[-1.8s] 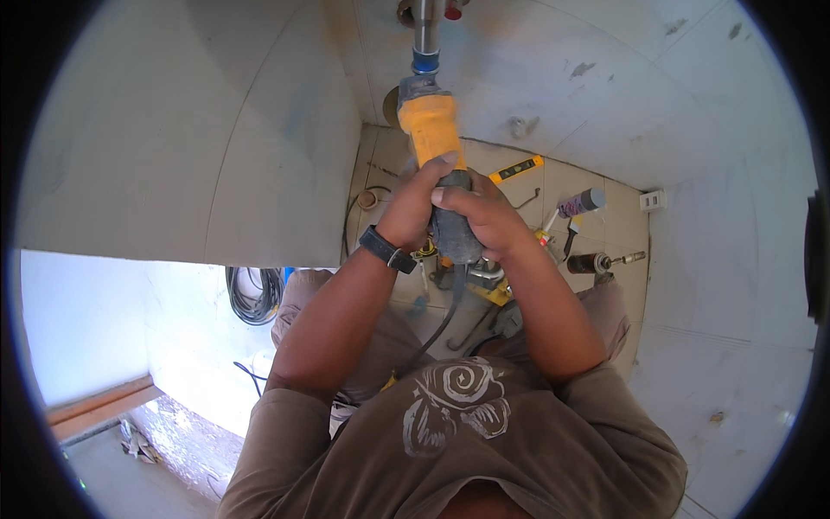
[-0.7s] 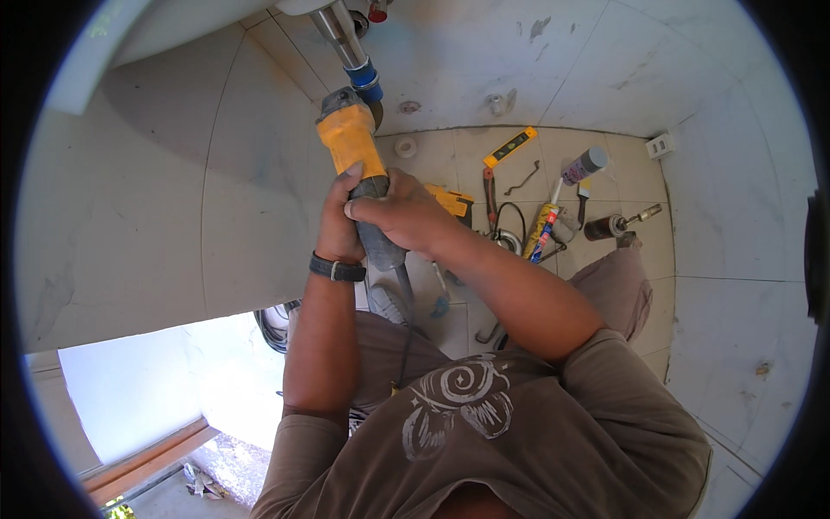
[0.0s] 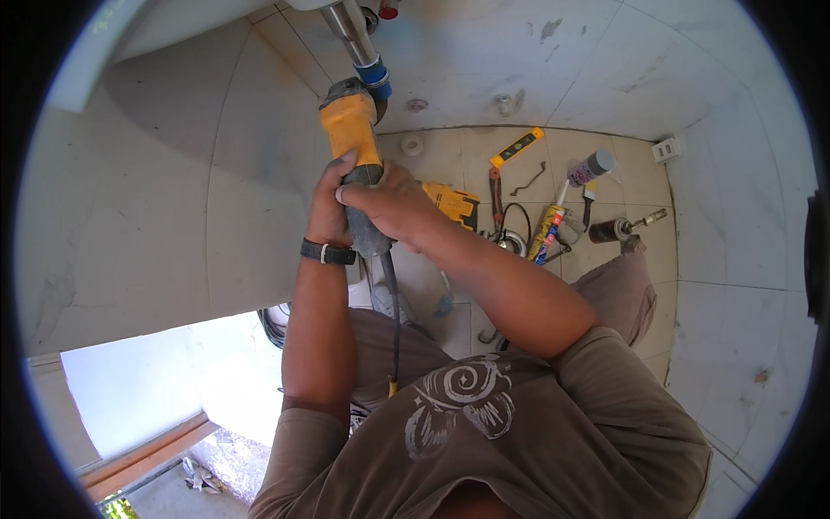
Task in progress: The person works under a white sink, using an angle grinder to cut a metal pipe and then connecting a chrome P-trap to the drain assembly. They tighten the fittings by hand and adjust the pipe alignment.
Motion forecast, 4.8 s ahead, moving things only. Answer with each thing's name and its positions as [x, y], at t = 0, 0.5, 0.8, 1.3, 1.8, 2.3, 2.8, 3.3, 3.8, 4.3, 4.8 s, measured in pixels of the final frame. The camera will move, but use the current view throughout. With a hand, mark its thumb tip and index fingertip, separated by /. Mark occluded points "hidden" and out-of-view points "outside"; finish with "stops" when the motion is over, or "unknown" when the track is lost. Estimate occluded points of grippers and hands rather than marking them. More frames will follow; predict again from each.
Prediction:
yellow angle grinder: [357, 156] [365, 174] [419, 184] [453, 148] [447, 148] [446, 146] [447, 147] [449, 142] [450, 144] [448, 145] [446, 151]
left hand: [344, 154]/[368, 148] [358, 173]/[377, 167] [421, 191]/[442, 184] [462, 149]/[477, 150] [461, 147]/[473, 147] [461, 144]/[471, 146] [462, 147]/[472, 148] [465, 140]/[475, 142] [466, 142]/[476, 142] [463, 143]/[474, 144] [464, 155]/[474, 155]
right hand: [343, 193]/[360, 184] [358, 211]/[365, 199] [409, 227]/[420, 203] [456, 186]/[452, 178] [454, 187]/[448, 177] [453, 184]/[444, 175] [459, 186]/[451, 177] [459, 180]/[451, 171] [460, 180]/[452, 172] [457, 181]/[448, 173] [459, 194]/[446, 185]

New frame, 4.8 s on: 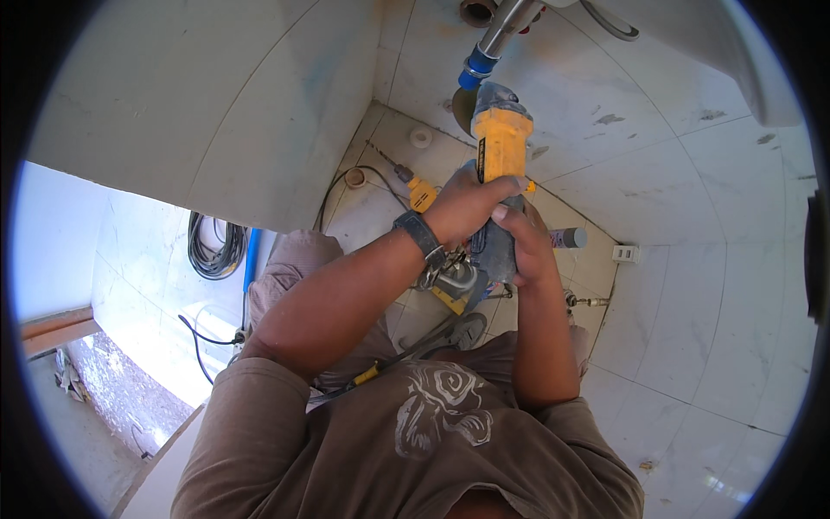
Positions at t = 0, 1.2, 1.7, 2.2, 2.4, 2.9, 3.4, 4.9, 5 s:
yellow angle grinder: [501, 169] [430, 147] [421, 131] [423, 125] [422, 126] [431, 134] [430, 138] [516, 275] [522, 278]
left hand: [518, 182]/[516, 185] [425, 152]/[438, 156] unknown
right hand: [498, 211]/[480, 195] [409, 185]/[417, 171] [397, 171]/[406, 157] [401, 163]/[408, 152] [397, 163]/[404, 155] [410, 173]/[406, 165] [409, 181]/[408, 177] [498, 277]/[485, 266] [504, 280]/[491, 267]

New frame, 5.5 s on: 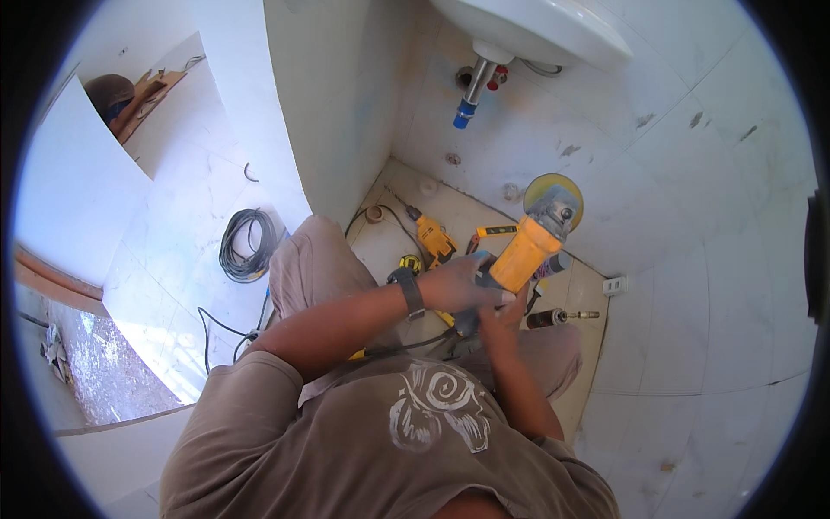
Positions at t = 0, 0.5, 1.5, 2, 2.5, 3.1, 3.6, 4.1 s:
yellow angle grinder: [519, 259] [332, 248] [116, 263] [170, 279] [212, 290] [212, 301] [207, 297] [214, 282]
left hand: [506, 299]/[495, 263] [386, 285]/[376, 247] [143, 273]/[138, 266] [187, 290]/[182, 299] [228, 293]/[221, 305] [225, 298]/[222, 310] [226, 294]/[223, 306] [190, 245]/[174, 237]
right hand: [475, 289]/[507, 267] [367, 311]/[378, 240] [248, 352]/[230, 296] [486, 253]/[494, 239] [526, 293]/[533, 286] [484, 297]/[500, 288] [476, 302]/[485, 299] [460, 292]/[465, 292]

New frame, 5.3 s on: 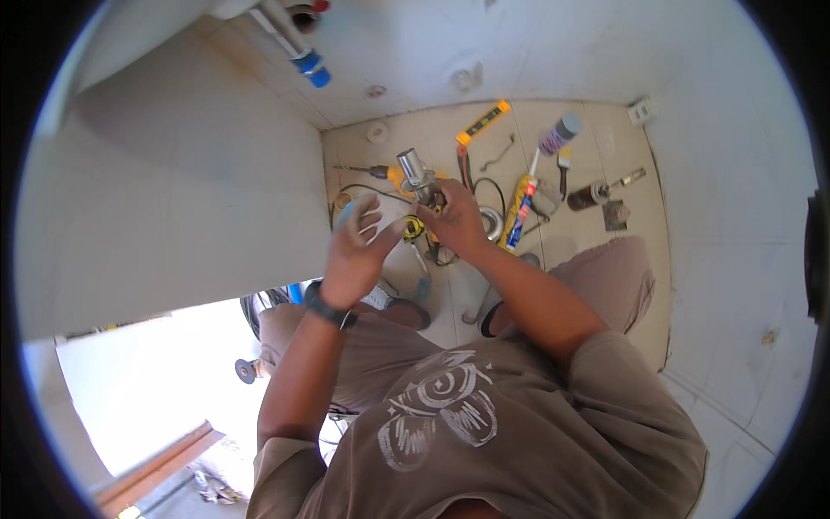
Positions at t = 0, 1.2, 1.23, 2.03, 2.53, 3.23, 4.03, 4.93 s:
chrome elbow pipe with flange: [420, 179] [383, 204] [384, 203] [390, 204] [373, 196] [363, 203] [354, 196] [345, 201]
left hand: [396, 224]/[375, 198] [390, 229]/[367, 210] [389, 230]/[367, 210] [386, 227]/[365, 204] [383, 222]/[358, 203] [376, 225]/[357, 201] [367, 218]/[348, 198] [348, 229]/[359, 196]
right hand: [422, 210]/[434, 192] [441, 240]/[363, 201] [440, 242]/[361, 201] [455, 224]/[396, 178] [437, 230]/[371, 188] [418, 241]/[398, 208] [452, 213]/[431, 170] [399, 218]/[364, 138]

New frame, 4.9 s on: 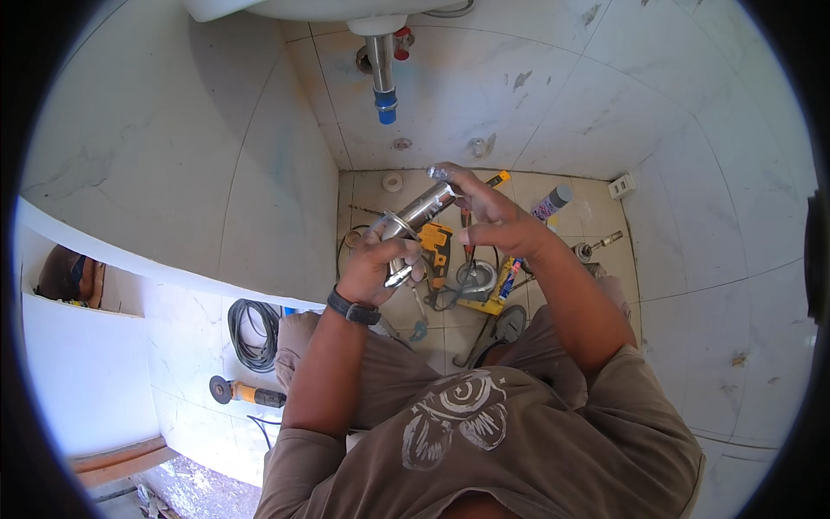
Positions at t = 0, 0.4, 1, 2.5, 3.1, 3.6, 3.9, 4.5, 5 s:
chrome elbow pipe with flange: [409, 219] [414, 227] [414, 224] [408, 211] [381, 171] [371, 136] [370, 127] [338, 144] [376, 182]
left hand: [409, 242]/[415, 219] [407, 246]/[412, 220] [404, 244]/[415, 218] [397, 224]/[414, 220] [393, 187]/[382, 178] [383, 141]/[381, 139] [379, 130]/[372, 126] [339, 146]/[342, 141] [377, 184]/[382, 178]
right hand: [461, 236]/[436, 172] [485, 246]/[452, 188] [520, 245]/[477, 218] [445, 237]/[448, 178] [419, 223]/[435, 192] [403, 173]/[416, 148] [403, 159]/[417, 133] [506, 235]/[505, 233] [474, 294]/[473, 286]

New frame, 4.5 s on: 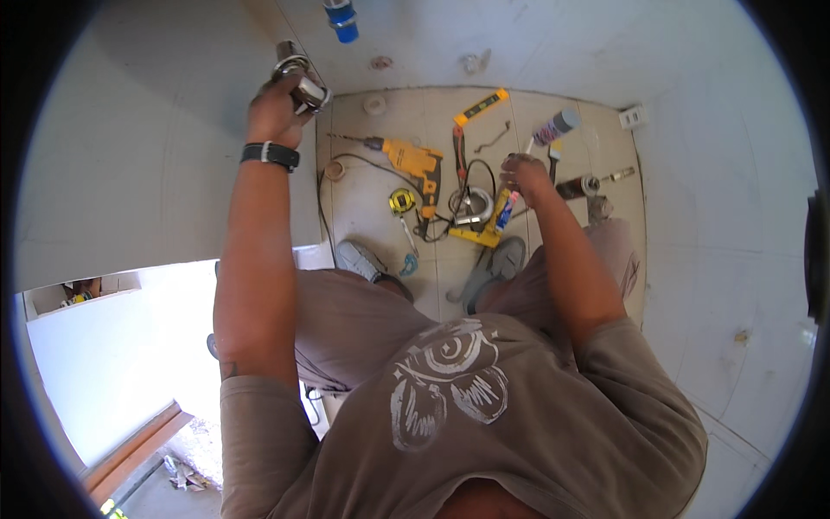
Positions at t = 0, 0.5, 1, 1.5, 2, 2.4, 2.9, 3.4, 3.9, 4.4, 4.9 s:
chrome elbow pipe with flange: [294, 74] [340, 110] [347, 106] [350, 101] [361, 88] [313, 89] [287, 76] [310, 72] [311, 56] [294, 66] [309, 68]
chrome U-bend trap: [475, 206] [474, 204] [456, 179] [394, 171] [390, 166] [387, 157] [402, 100] [368, 60] [360, 53] [337, 34] [340, 28]
left hand: [295, 76]/[300, 69] [340, 112]/[349, 104] [348, 111]/[356, 102] [368, 121]/[338, 101] [384, 125]/[337, 93] [348, 109]/[301, 96] [304, 89]/[290, 71] [336, 79]/[335, 69] [351, 64]/[347, 53] [327, 66]/[323, 56] [331, 69]/[329, 57]
right hand: [503, 161]/[502, 158] [468, 223]/[467, 214] [458, 197]/[463, 158] [423, 190]/[428, 117] [417, 180]/[425, 103] [406, 175]/[409, 116] [391, 123]/[389, 112] [358, 74]/[361, 57] [354, 68]/[355, 54] [333, 49]/[339, 45] [328, 30]/[339, 31]

